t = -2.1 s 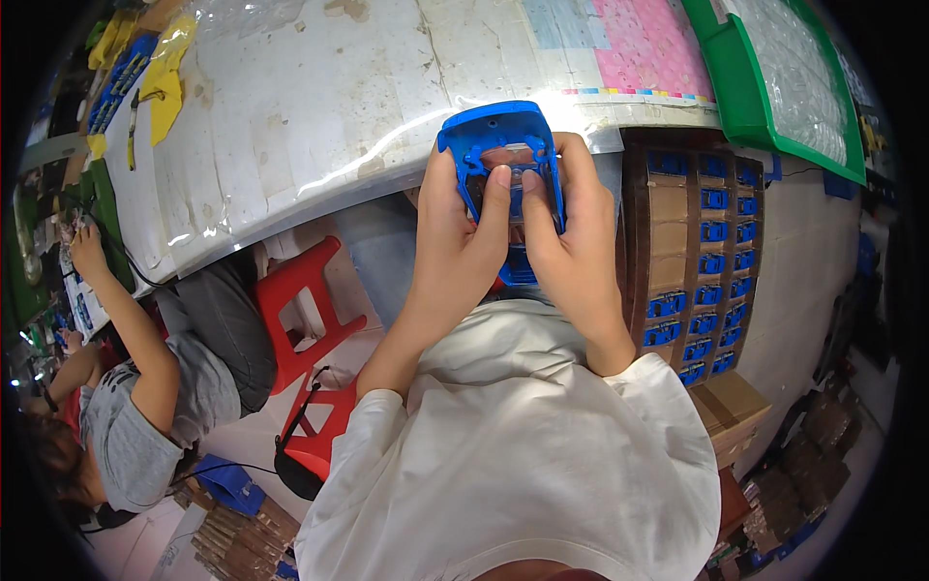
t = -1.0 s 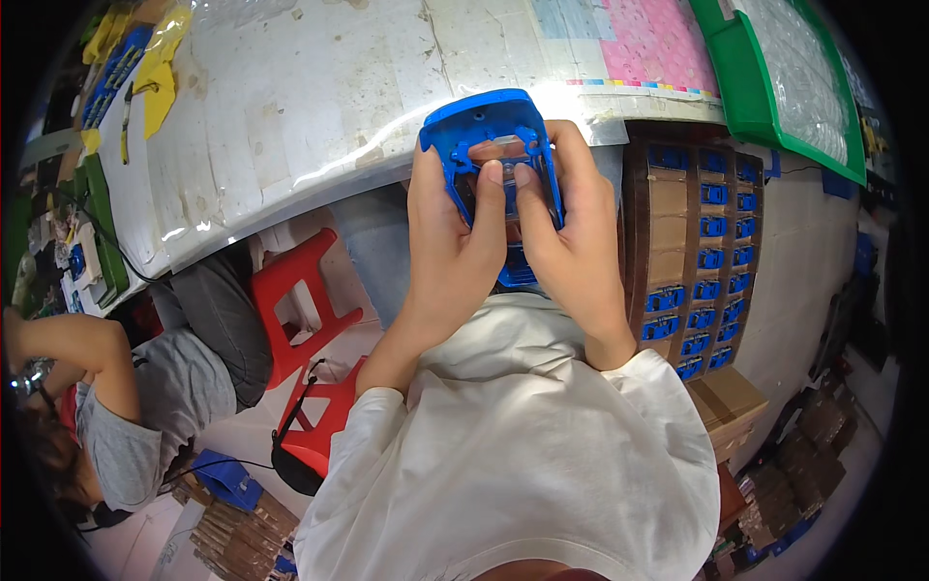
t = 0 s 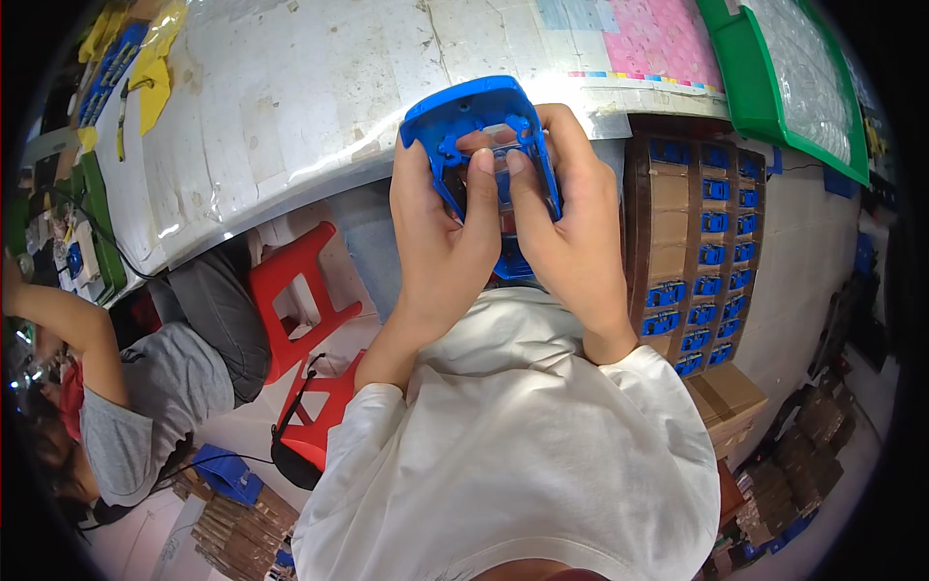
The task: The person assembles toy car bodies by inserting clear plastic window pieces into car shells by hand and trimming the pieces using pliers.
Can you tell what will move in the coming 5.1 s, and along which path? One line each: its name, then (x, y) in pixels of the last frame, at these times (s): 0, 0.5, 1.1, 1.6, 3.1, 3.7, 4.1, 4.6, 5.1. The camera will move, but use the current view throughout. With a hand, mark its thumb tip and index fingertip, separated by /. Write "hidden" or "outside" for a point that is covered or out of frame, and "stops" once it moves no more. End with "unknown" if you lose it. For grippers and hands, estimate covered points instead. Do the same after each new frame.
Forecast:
blue toy car shell: (485, 163) (453, 163) (484, 147) (167, 191) (71, 220) (71, 220) (71, 220) (71, 220) hidden
blue toy car shell: (669, 151) (669, 151) (669, 151) (669, 151) (683, 159) (655, 221) (590, 244) (590, 230) (608, 204)
clear plastic window piece: hidden hidden hidden hidden (318, 40) (379, 61) (406, 40) (451, 98) (516, 245)
left hand: (496, 154)/(464, 138) (455, 140)/(439, 133) (517, 190)/(412, 125) (178, 172)/(143, 176) (275, 67)/(284, 52) (341, 126)/(335, 120) (428, 42)/(410, 22) (478, 154)/(471, 118) (496, 285)/(508, 271)
right hand: (516, 157)/(508, 137) (502, 200)/(491, 168) (504, 190)/(502, 156) (639, 200)/(634, 201) (698, 168)/(692, 176) (689, 236)/(663, 206) (638, 260)/(571, 187) (640, 243)/(571, 173) (656, 207)/(596, 142)

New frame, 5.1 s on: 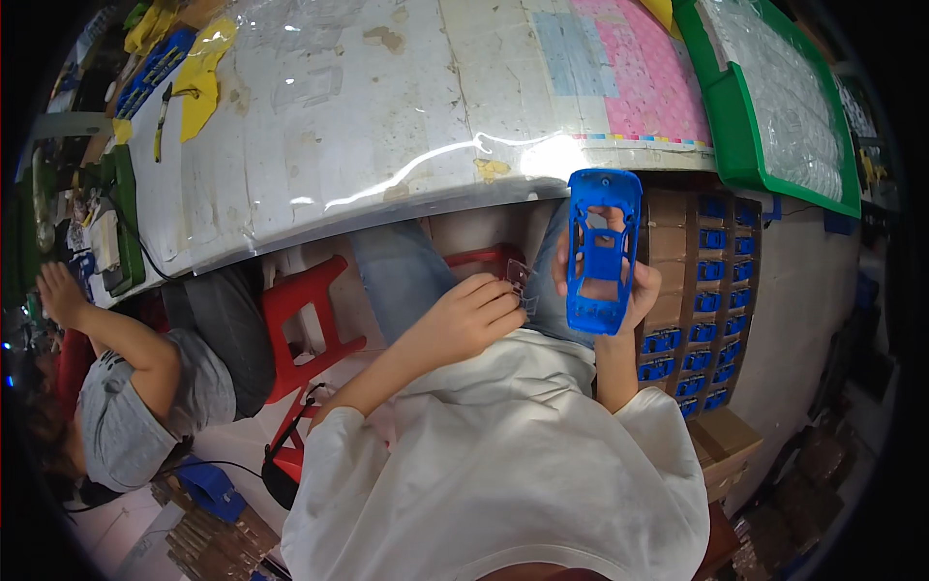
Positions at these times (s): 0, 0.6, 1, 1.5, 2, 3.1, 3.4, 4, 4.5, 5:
blue toy car shell: (602, 251) (606, 240) (584, 247) (567, 250) (540, 244) (534, 233) (532, 231) (517, 217) (517, 214) (211, 207)
clear plastic window piece: (521, 288) (593, 288) (581, 270) (568, 263) (546, 249) (536, 240) (534, 239) (524, 227) (525, 222) hidden
left hand: (501, 322)/(512, 310) (560, 334)/(568, 341) (565, 314)/(570, 319) (556, 308)/(550, 273) (531, 219)/(511, 196) (530, 215)/(513, 209) (531, 214)/(513, 215) (517, 199)/(497, 198) (521, 216)/(489, 186) (214, 191)/(181, 186)
right hand: (644, 254)/(596, 197) (648, 249)/(592, 193) (638, 256)/(586, 195) (620, 255)/(565, 201) (546, 249)/(549, 222) (547, 226)/(545, 212) (545, 226)/(546, 216) (535, 244)/(533, 215) (537, 242)/(539, 219) (607, 295)/(617, 286)

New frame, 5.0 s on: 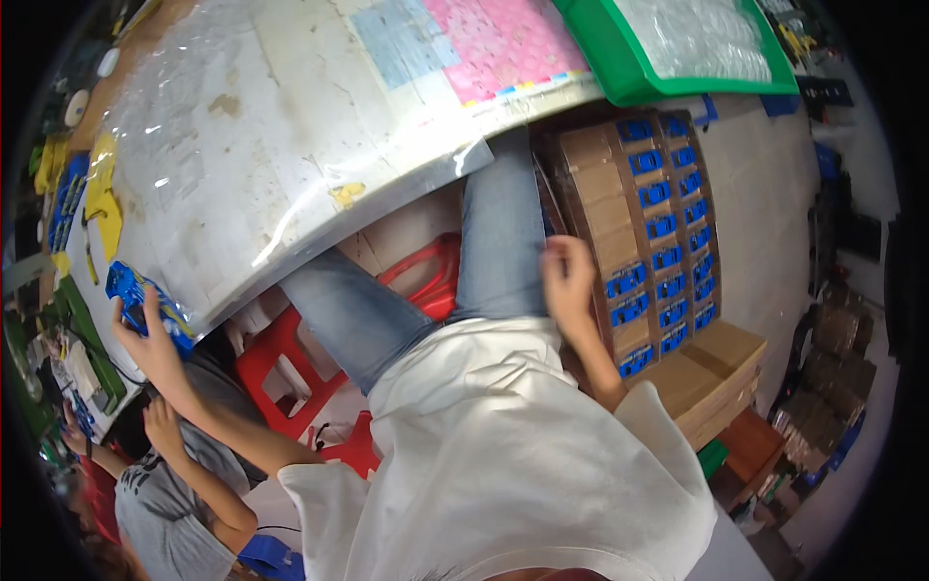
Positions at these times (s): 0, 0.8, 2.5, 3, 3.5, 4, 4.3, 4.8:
blue toy car shell: (148, 306) (107, 315) hidden hidden hidden hidden hidden hidden
blue toy car shell: (626, 280) (656, 269) (458, 253) (446, 256) (434, 267) (423, 270) (420, 273) (412, 279)
clear plastic window piece: hidden (202, 170) (464, 284) (451, 287) (442, 296) (441, 289) (440, 288) (428, 289)
left hand: (148, 289)/(123, 293) (230, 169)/(204, 164) (459, 329)/(463, 331) (451, 349)/(456, 345) (439, 348)/(444, 341) (443, 348)/(452, 337) (448, 345)/(456, 335) (456, 346)/(441, 321)
right hand: (548, 262)/(557, 249) (656, 259)/(665, 267) (502, 230)/(448, 187) (486, 234)/(438, 191) (469, 256)/(427, 209) (456, 252)/(412, 216) (462, 245)/(409, 216) (452, 255)/(402, 243)

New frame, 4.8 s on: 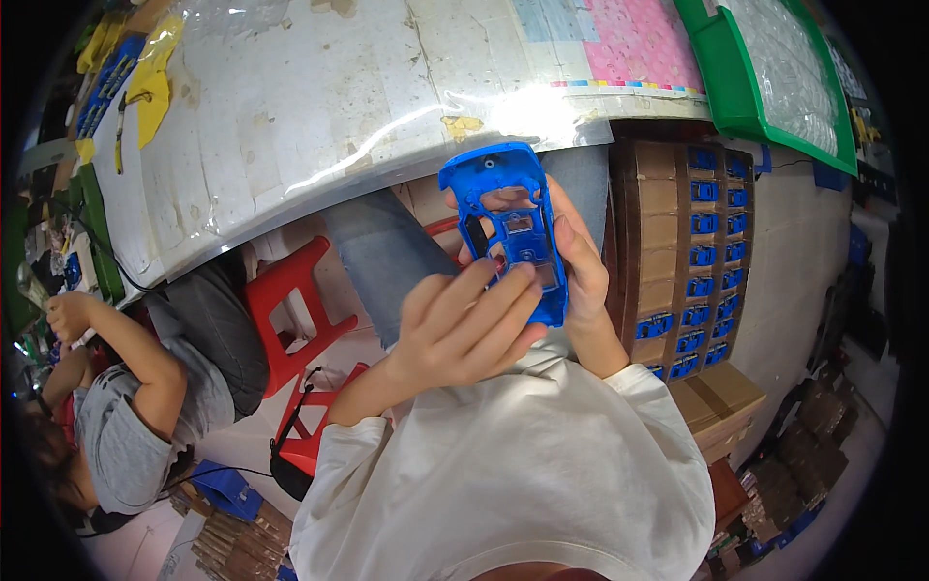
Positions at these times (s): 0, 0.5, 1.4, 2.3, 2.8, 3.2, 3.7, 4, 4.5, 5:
blue toy car shell: (508, 232) (494, 234) (495, 219) (469, 201) (463, 201) (461, 197) (467, 201) (450, 210) (127, 198) (125, 217)
clear plastic window piece: (521, 247) (506, 241) (505, 226) (486, 207) (482, 204) (477, 196) (479, 197) hidden hidden hidden
left hand: (526, 315)/(522, 284) (484, 209)/(471, 192) (493, 201)/(472, 181) (465, 184)/(444, 166) (460, 184)/(450, 172) (488, 218)/(467, 186) (491, 222)/(463, 187) (485, 245)/(417, 175) (146, 190)/(123, 211) (245, 21)/(245, 3)
right hand: (568, 216)/(505, 192) (513, 242)/(506, 194) (512, 202)/(513, 200) (503, 228)/(488, 201) (499, 222)/(481, 194) (499, 214)/(486, 193) (502, 233)/(495, 201) (485, 294)/(498, 218) (654, 321)/(668, 331) (663, 316)/(672, 330)

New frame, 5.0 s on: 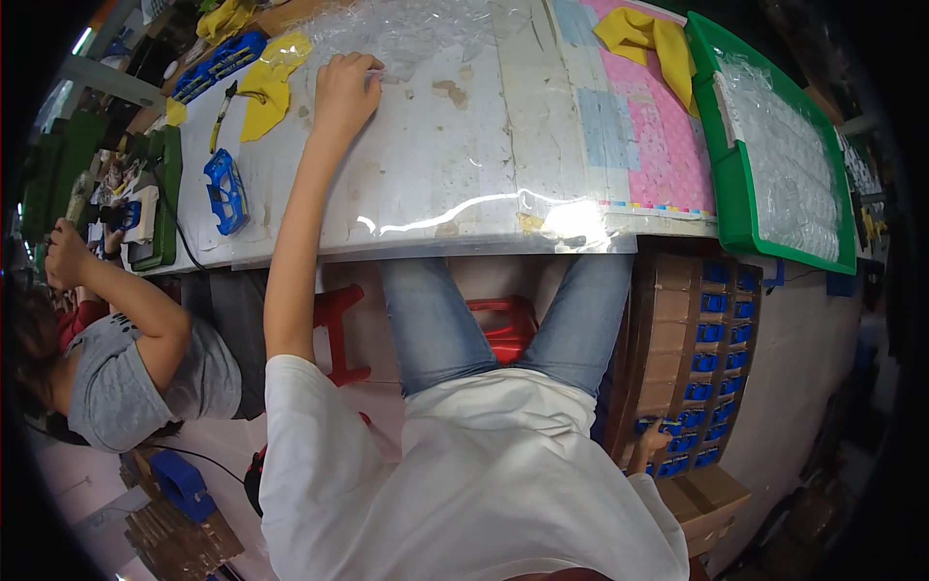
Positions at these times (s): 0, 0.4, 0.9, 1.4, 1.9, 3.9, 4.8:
blue toy car shell: (659, 426) (663, 357) (636, 302) (582, 324) (596, 292) (569, 288) (555, 295)
clear plastic window piece: (380, 70) (400, 123) (563, 251) (516, 309) (558, 286) (573, 299) (559, 301)
left hand: (373, 74)/(377, 58) (389, 109)/(390, 99) (504, 270)/(509, 259) (531, 291)/(549, 271) (540, 338)/(552, 334) (559, 355)/(572, 324) (554, 283)/(550, 267)
right hand: (660, 417)/(666, 430) (655, 375)/(674, 350) (673, 315)/(609, 243) (617, 341)/(556, 292) (632, 290)/(580, 246) (605, 282)/(577, 253) (564, 287)/(563, 279)

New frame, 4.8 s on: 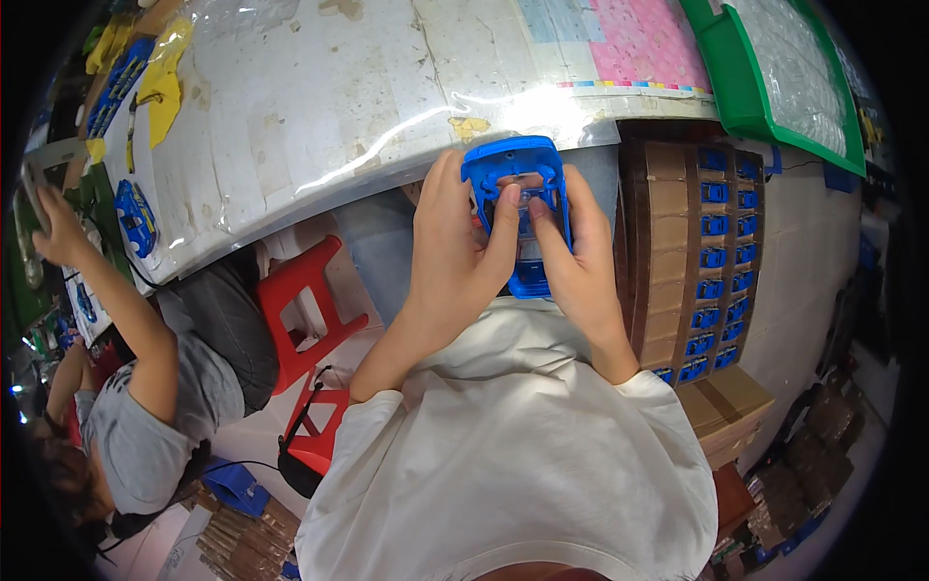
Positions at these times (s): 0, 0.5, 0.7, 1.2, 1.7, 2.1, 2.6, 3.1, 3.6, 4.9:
blue toy car shell: (520, 214) (520, 210) (520, 209) (522, 210) (521, 214) (525, 222) (514, 213) (495, 193) (500, 190) (399, 83)
clear plastic window piece: (527, 221) (527, 217) (527, 216) (528, 218) (527, 223) (525, 231) (523, 222) (509, 199) (511, 192) (396, 89)
yellow-handled pliers: (131, 128) (131, 128) (131, 128) (131, 128) (131, 128) (131, 128) (131, 128) (131, 128) (131, 128) (146, 106)
left hand: (515, 198)/(507, 179) (514, 194)/(502, 175) (515, 193)/(507, 169) (530, 188)/(508, 189) (513, 201)/(515, 192) (517, 213)/(525, 197) (509, 201)/(510, 176) (484, 177)/(470, 155) (518, 208)/(510, 187) (140, 131)/(134, 134)
right hand: (530, 202)/(527, 191) (538, 196)/(540, 190) (540, 196)/(541, 190) (540, 200)/(544, 192) (538, 204)/(542, 195) (536, 208)/(545, 200) (538, 209)/(547, 192) (521, 227)/(508, 198) (527, 215)/(522, 203) (438, 90)/(463, 33)

